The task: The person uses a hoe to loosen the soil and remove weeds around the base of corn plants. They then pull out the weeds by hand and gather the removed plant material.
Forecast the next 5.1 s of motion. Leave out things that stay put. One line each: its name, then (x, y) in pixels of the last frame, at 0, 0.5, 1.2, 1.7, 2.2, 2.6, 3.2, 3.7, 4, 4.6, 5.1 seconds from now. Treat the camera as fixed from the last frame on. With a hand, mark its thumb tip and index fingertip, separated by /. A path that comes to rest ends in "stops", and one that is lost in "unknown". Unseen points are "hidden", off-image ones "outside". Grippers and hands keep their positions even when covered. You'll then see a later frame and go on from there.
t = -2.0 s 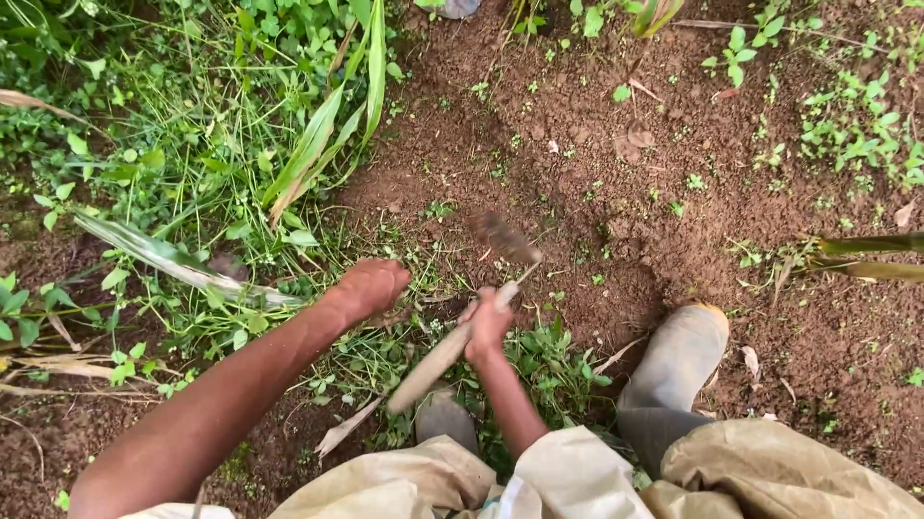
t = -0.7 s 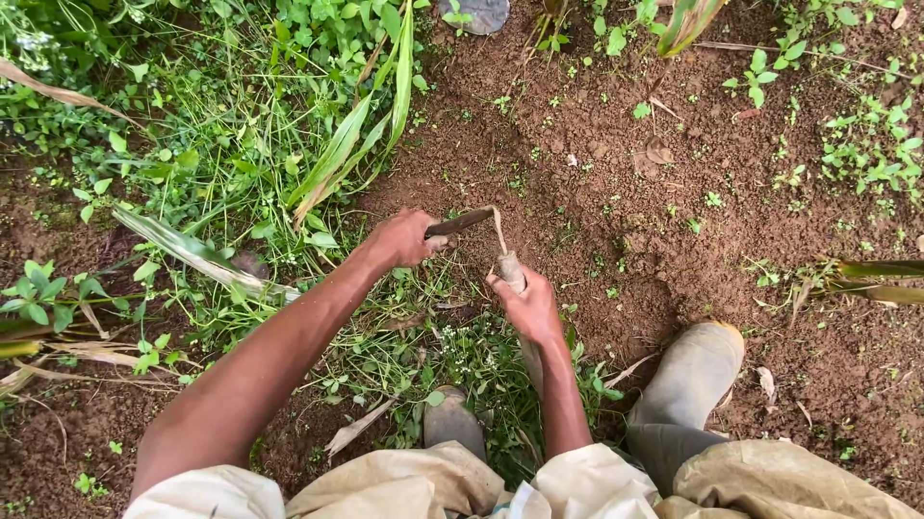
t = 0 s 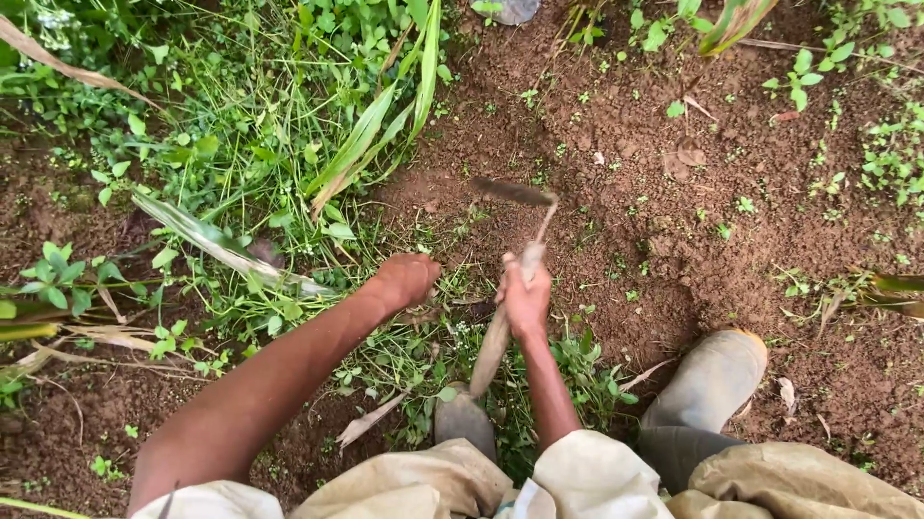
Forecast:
hand hoe with wooden handle: (525, 268) (530, 276) (514, 275) (504, 279) (529, 271) (599, 293) (656, 290) (730, 193) (766, 168) (738, 213) (747, 193)
left hand: (430, 273)/(426, 288) (418, 274)/(408, 286) (419, 281)/(407, 290) (454, 246)/(447, 219) (412, 255)/(410, 252) (447, 272)/(457, 267) (500, 262)/(498, 273) (603, 163)/(592, 153) outside outside outside/(709, 3)
right hand: (508, 257)/(509, 267) (512, 261)/(511, 267) (501, 263)/(502, 267) (492, 293)/(492, 287) (516, 281)/(519, 272) (584, 278)/(590, 281) (667, 264)/(665, 272) (744, 150)/(743, 162) (766, 121)/(758, 134) (767, 114)/(756, 120) (781, 111)/(773, 107)

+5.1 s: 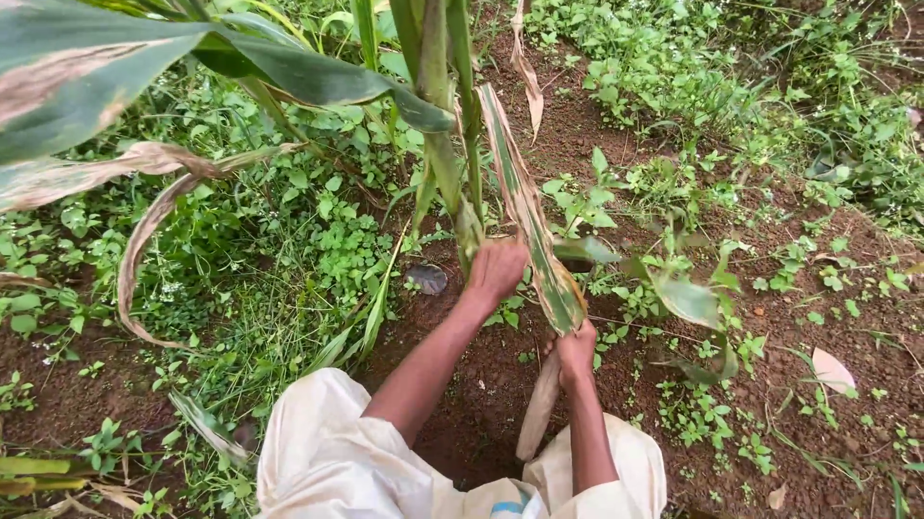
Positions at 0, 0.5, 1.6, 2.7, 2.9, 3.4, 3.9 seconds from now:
hand hoe with wooden handle: (550, 378) (565, 359) (577, 326) (583, 337) (584, 339) (571, 329) (574, 334)
broad green corn leaf: (650, 277) (615, 325) (509, 270) (509, 270) (509, 270) (519, 260) (509, 307)
dry striped corn leaf: (528, 209) (528, 209) (528, 209) (486, 274) (371, 391) (422, 364) hidden
left hand: (518, 252)/(514, 257) (462, 331)/(453, 325) (476, 287)/(481, 254) (489, 318)/(489, 333) (486, 385)/(483, 387) (517, 291)/(515, 286) (507, 262)/(500, 257)
right hand: (562, 323)/(558, 319) (585, 317)/(570, 320) (579, 299)/(576, 306) (578, 311)/(578, 320) (575, 312)/(576, 320) (564, 305)/(563, 313) (568, 308)/(567, 315)

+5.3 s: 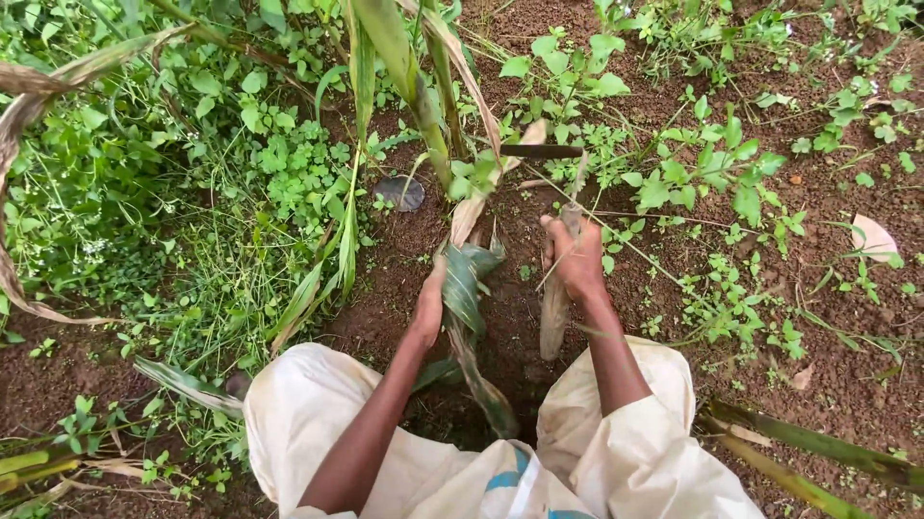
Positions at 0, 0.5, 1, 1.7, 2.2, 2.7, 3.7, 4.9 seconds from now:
hand hoe with wooden handle: (563, 242) (534, 258) (499, 260) (539, 254) (531, 268) (536, 265) (525, 260) (607, 289)
broad green corn leaf: (463, 288) (449, 309) (415, 302) (478, 240) (481, 248) (479, 248) (402, 332) (407, 281)
left hand: (460, 257)/(454, 260) (506, 269)/(511, 248) (481, 280)/(486, 252) (484, 262)/(483, 243) (507, 289)/(497, 250) (475, 269)/(473, 253) (410, 299)/(382, 305) (524, 317)/(512, 323)
right hand: (546, 216)/(546, 229) (505, 238)/(507, 237) (466, 260)/(482, 234) (517, 231)/(519, 236) (519, 233)/(517, 233) (530, 219)/(530, 228) (505, 223)/(517, 226) (612, 257)/(608, 270)

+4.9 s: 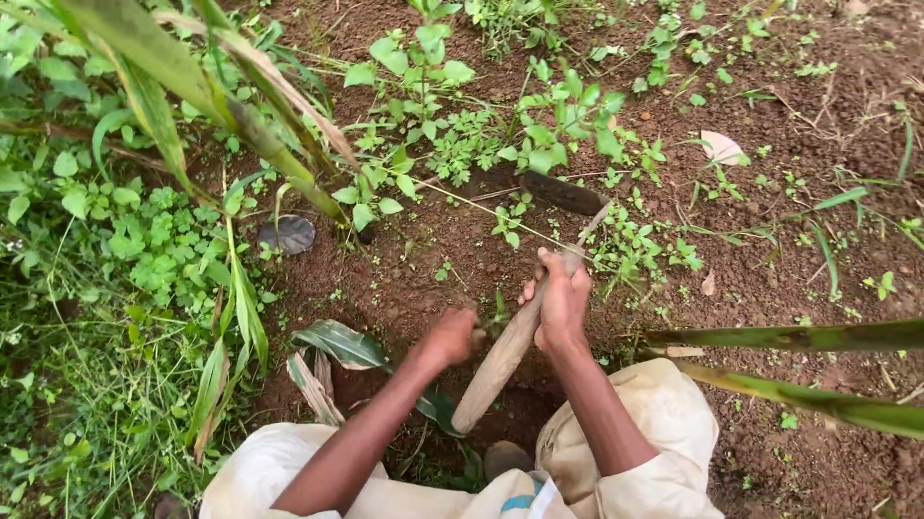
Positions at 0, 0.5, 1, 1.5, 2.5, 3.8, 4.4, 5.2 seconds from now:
hand hoe with wooden handle: (549, 284) (547, 293) (537, 297) (508, 298) (519, 402) (509, 391) (506, 395) (452, 389)
long thin grass stem: (513, 223) (513, 223) (513, 223) (513, 223) (499, 277) (474, 364) (433, 334) hidden
left hand: (480, 332)/(471, 342) (507, 216)/(508, 194) (467, 241)/(474, 236) (420, 269)/(408, 270) (512, 307)/(518, 307) (425, 276)/(435, 285) (425, 391)/(416, 392) (369, 364)/(366, 346)
right hand: (543, 252)/(543, 265) (546, 258)/(542, 276) (532, 267)/(534, 281) (508, 266)/(506, 278) (540, 376)/(528, 379) (526, 358)/(523, 368) (528, 358)/(527, 367) (464, 348)/(461, 360)

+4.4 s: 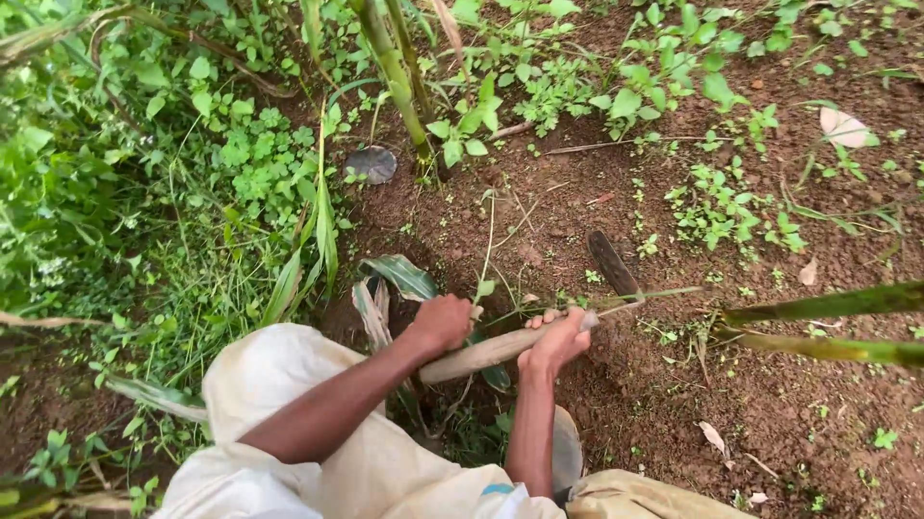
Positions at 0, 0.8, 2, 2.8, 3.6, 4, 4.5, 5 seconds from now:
hand hoe with wooden handle: (546, 333) (494, 316) (598, 334) (585, 333) (585, 332) (586, 337) (570, 337) (564, 339)
handful of small weeds: (722, 209) (722, 209) (671, 178) (636, 148) (624, 205) (572, 200) hidden hidden
left hand: (464, 325)/(455, 325) (416, 289)/(415, 272) (645, 189)/(641, 201) (658, 169)/(619, 159) (632, 218)/(606, 213) (565, 197)/(555, 208) (569, 239)/(560, 240) (569, 290)/(557, 270)
right hand: (575, 300)/(572, 310) (512, 279)/(507, 291) (613, 325)/(619, 324) (597, 322)/(601, 319) (599, 317)/(600, 315) (611, 319)/(608, 325) (590, 315)/(585, 320) (586, 318)/(581, 321)

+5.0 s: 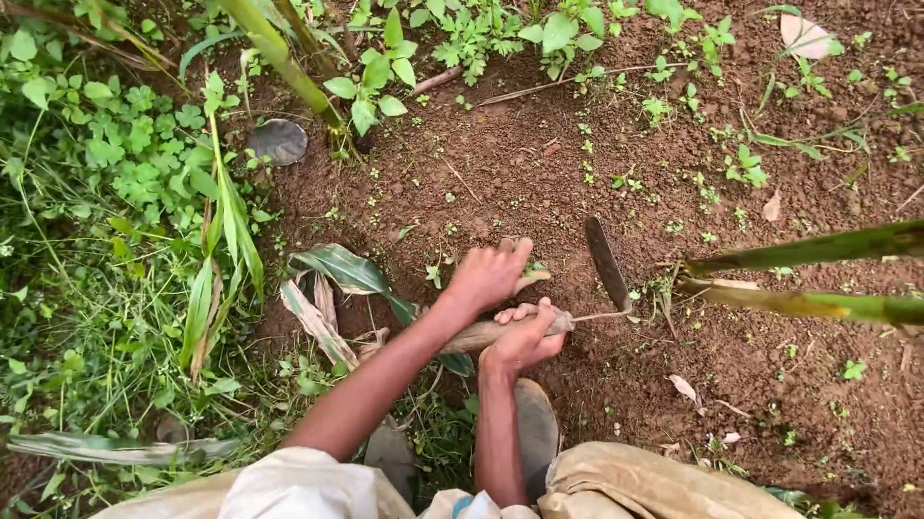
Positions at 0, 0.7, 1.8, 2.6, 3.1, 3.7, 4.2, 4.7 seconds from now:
hand hoe with wooden handle: (531, 326) (462, 320) (318, 303) (310, 341) (362, 354) (381, 337) (384, 324) (397, 331)
left hand: (530, 271)/(515, 251) (380, 291)/(375, 298) (253, 274)/(265, 259) (164, 463)/(154, 453) outside unknown
right hand: (550, 300)/(546, 304) (470, 287)/(469, 297) (295, 300)/(314, 322) (264, 336)/(282, 337) (324, 353)/(334, 355) (346, 338)/(351, 343) (353, 323)/(354, 335) (359, 331)/(361, 340)

